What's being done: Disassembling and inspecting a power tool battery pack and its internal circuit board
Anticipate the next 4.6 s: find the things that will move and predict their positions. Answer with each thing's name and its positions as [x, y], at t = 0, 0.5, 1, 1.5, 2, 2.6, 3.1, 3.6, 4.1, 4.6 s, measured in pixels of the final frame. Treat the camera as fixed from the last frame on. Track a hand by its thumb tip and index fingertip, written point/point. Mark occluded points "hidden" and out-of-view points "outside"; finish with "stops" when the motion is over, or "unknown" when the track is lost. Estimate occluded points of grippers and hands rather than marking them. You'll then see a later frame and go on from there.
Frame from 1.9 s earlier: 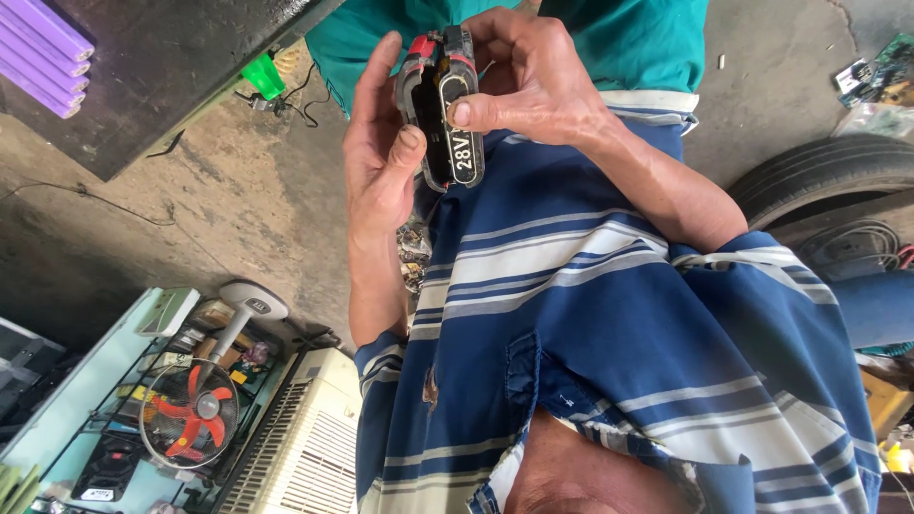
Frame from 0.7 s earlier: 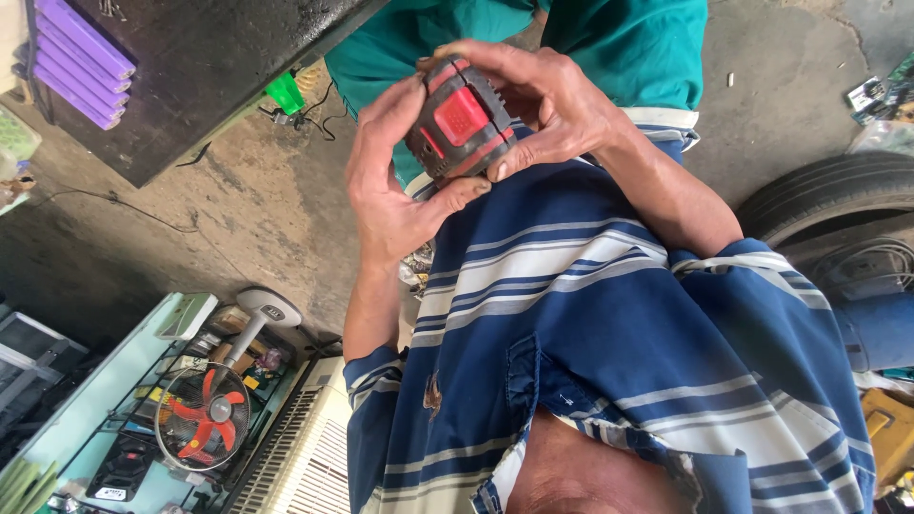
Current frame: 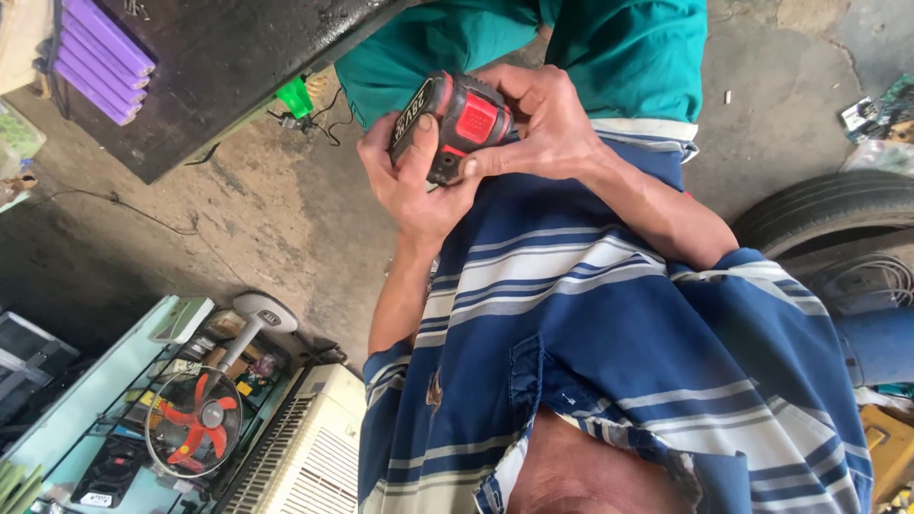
black and red battery pack body with green circuit board: [448, 126] [462, 151] [470, 158] [482, 161] [433, 127] [440, 139] [452, 142] [426, 128] [410, 108] [436, 151]
black battery top cover with red latch: [466, 128] [468, 155] [475, 165] [487, 169] [421, 126] [436, 132] [448, 131] [416, 104] [415, 128] [414, 150]
left hand: [473, 148]/[430, 121] [440, 183]/[431, 143] [476, 207]/[439, 137] [483, 199]/[447, 139] [431, 154]/[406, 107] [407, 113]/[428, 90] [485, 165]/[440, 106] [440, 146]/[418, 82] [410, 111]/[388, 81] [467, 177]/[464, 175]
right hand: [468, 171]/[460, 102] [485, 197]/[459, 132] [497, 197]/[473, 123] [509, 199]/[483, 126] [480, 126]/[452, 72] [463, 148]/[457, 124] [465, 165]/[472, 105] [448, 136]/[463, 103] [446, 105]/[438, 63] [455, 155]/[451, 90]

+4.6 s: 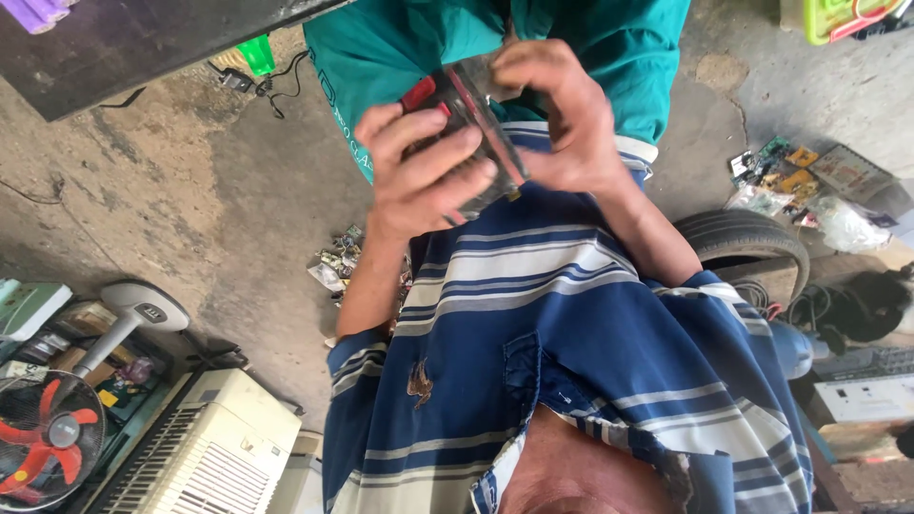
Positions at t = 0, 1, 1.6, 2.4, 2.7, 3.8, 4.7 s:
black and red battery pack body with green circuit board: [468, 136] [480, 128] [498, 140] [512, 134] [518, 135] [499, 104] [475, 95]
black battery top cover with red latch: [446, 131] [477, 136] [502, 148] [516, 144] [521, 144] [500, 108] [473, 90]
left hand: [491, 168]/[492, 165] [501, 152]/[473, 91] [532, 164]/[484, 111] [539, 160]/[502, 111] [539, 154]/[503, 110] [508, 135]/[475, 60] [442, 106]/[442, 38]
right hand: [485, 144]/[502, 76] [512, 144]/[514, 86] [536, 141]/[510, 99] [543, 139]/[521, 85] [545, 131]/[525, 86] [544, 90]/[521, 78] [532, 116]/[531, 82]

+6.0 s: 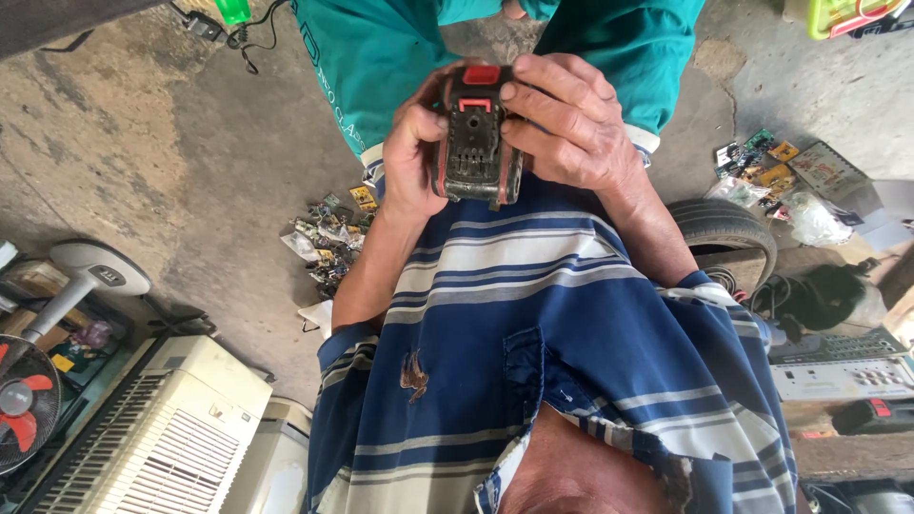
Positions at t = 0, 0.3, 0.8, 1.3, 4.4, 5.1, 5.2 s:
black and red battery pack body with green circuit board: [476, 140] [479, 157] [483, 159] [460, 139] [318, 111] [306, 116] [305, 113]
black battery top cover with red latch: [476, 131] [479, 148] [483, 141] hidden [329, 64] hidden hidden
left hand: [441, 130]/[472, 65] [448, 121]/[487, 82] [528, 189]/[482, 106] [484, 170]/[461, 97] [323, 120]/[266, 41] [372, 112]/[279, 50] [372, 109]/[277, 51]
right hand: [502, 124]/[505, 123] [500, 131]/[503, 123] [482, 137]/[497, 98] [476, 163]/[479, 98] unknown

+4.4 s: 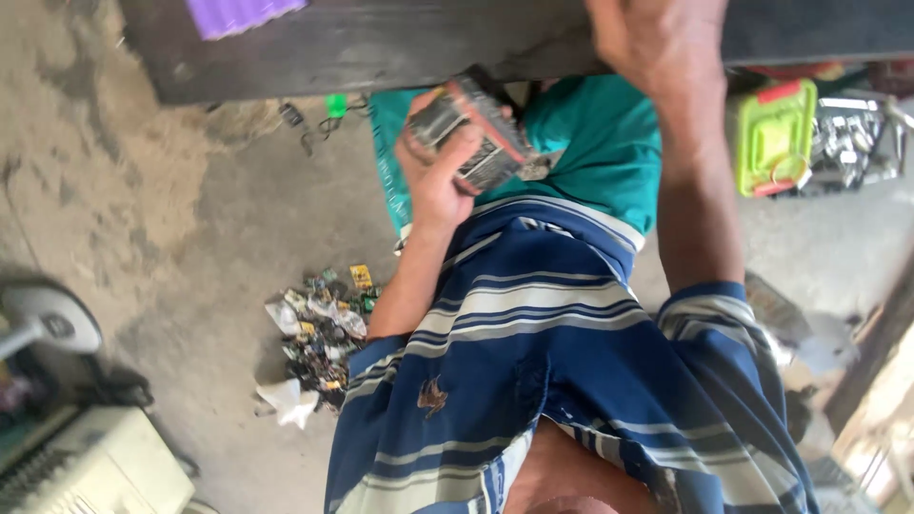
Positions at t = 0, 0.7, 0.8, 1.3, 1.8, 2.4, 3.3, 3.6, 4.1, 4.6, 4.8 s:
black and red battery pack body with green circuit board: [468, 136] [465, 135] [465, 133] [467, 135] [478, 138] [482, 143] [497, 154] [498, 159] [498, 164] [477, 176] [485, 175]
left hand: [473, 141]/[451, 89] [508, 140]/[470, 91] [508, 139]/[470, 91] [502, 133]/[465, 93] [506, 140]/[469, 98] [508, 140]/[469, 103] [511, 157]/[496, 110] [513, 162]/[500, 116] [513, 174]/[507, 125] [505, 189]/[497, 142] [514, 195]/[507, 148]

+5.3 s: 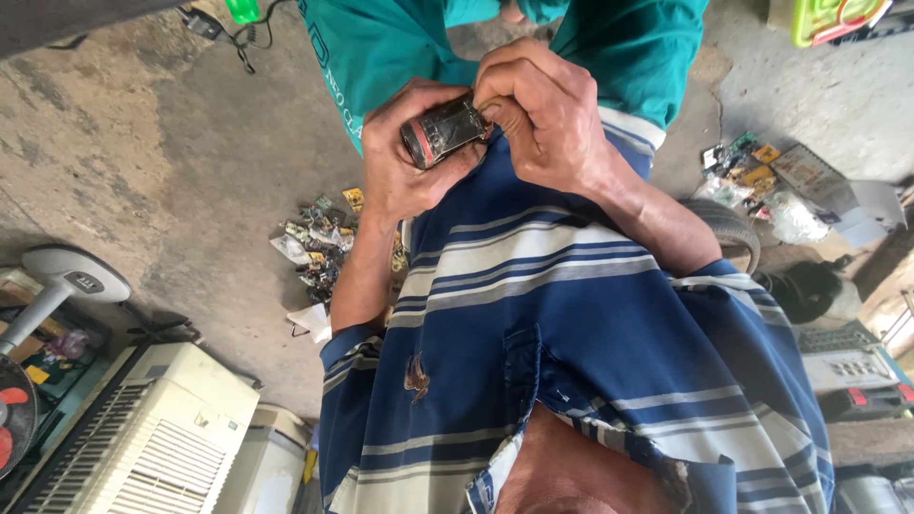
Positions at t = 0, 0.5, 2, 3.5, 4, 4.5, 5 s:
black and red battery pack body with green circuit board: [446, 130] [476, 154] [470, 142] outside outside outside outside
black battery top cover with red latch: hidden hidden [450, 144] outside outside outside outside
left hand: [482, 153]/[467, 98] [495, 184]/[495, 137] [512, 192]/[459, 94] outside outside outside outside
right hand: [480, 97]/[483, 100] [503, 67]/[491, 76] [498, 118]/[495, 100] unknown

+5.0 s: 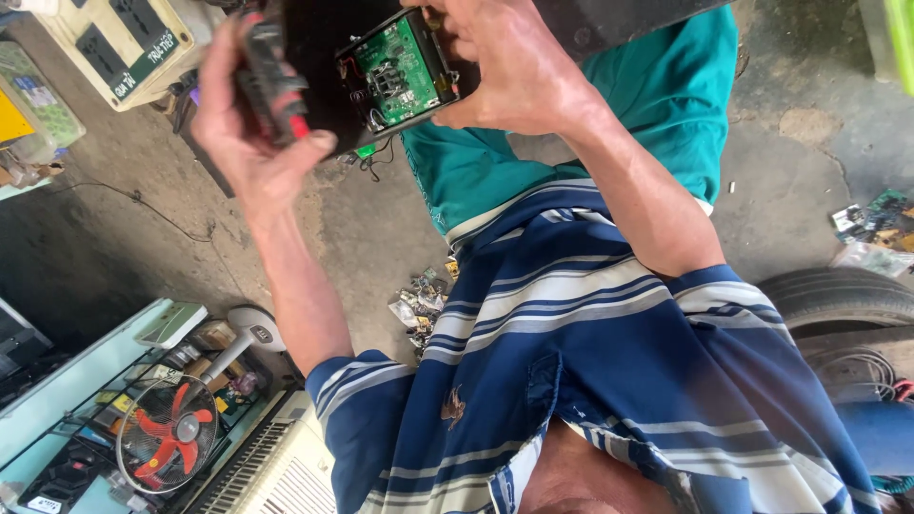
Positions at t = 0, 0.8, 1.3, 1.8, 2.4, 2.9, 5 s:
black and red battery pack body with green circuit board: [397, 70] [403, 67] [408, 67] [412, 73] [422, 79] [409, 66] [378, 120]
black battery top cover with red latch: [271, 79] [304, 72] [314, 54] [322, 73] [347, 34] [322, 90] [270, 154]
left hand: [342, 128]/[241, 22] [365, 120]/outside [368, 99]/outside [360, 120]/outside [391, 89]/outside [363, 107]/[312, 46] [411, 121]/[342, 95]
right hand: [442, 114]/[406, 1] [451, 116]/[457, 46] [453, 110]/[444, 39] [457, 115]/outside [445, 132]/outside [437, 129]/[442, 23] unknown

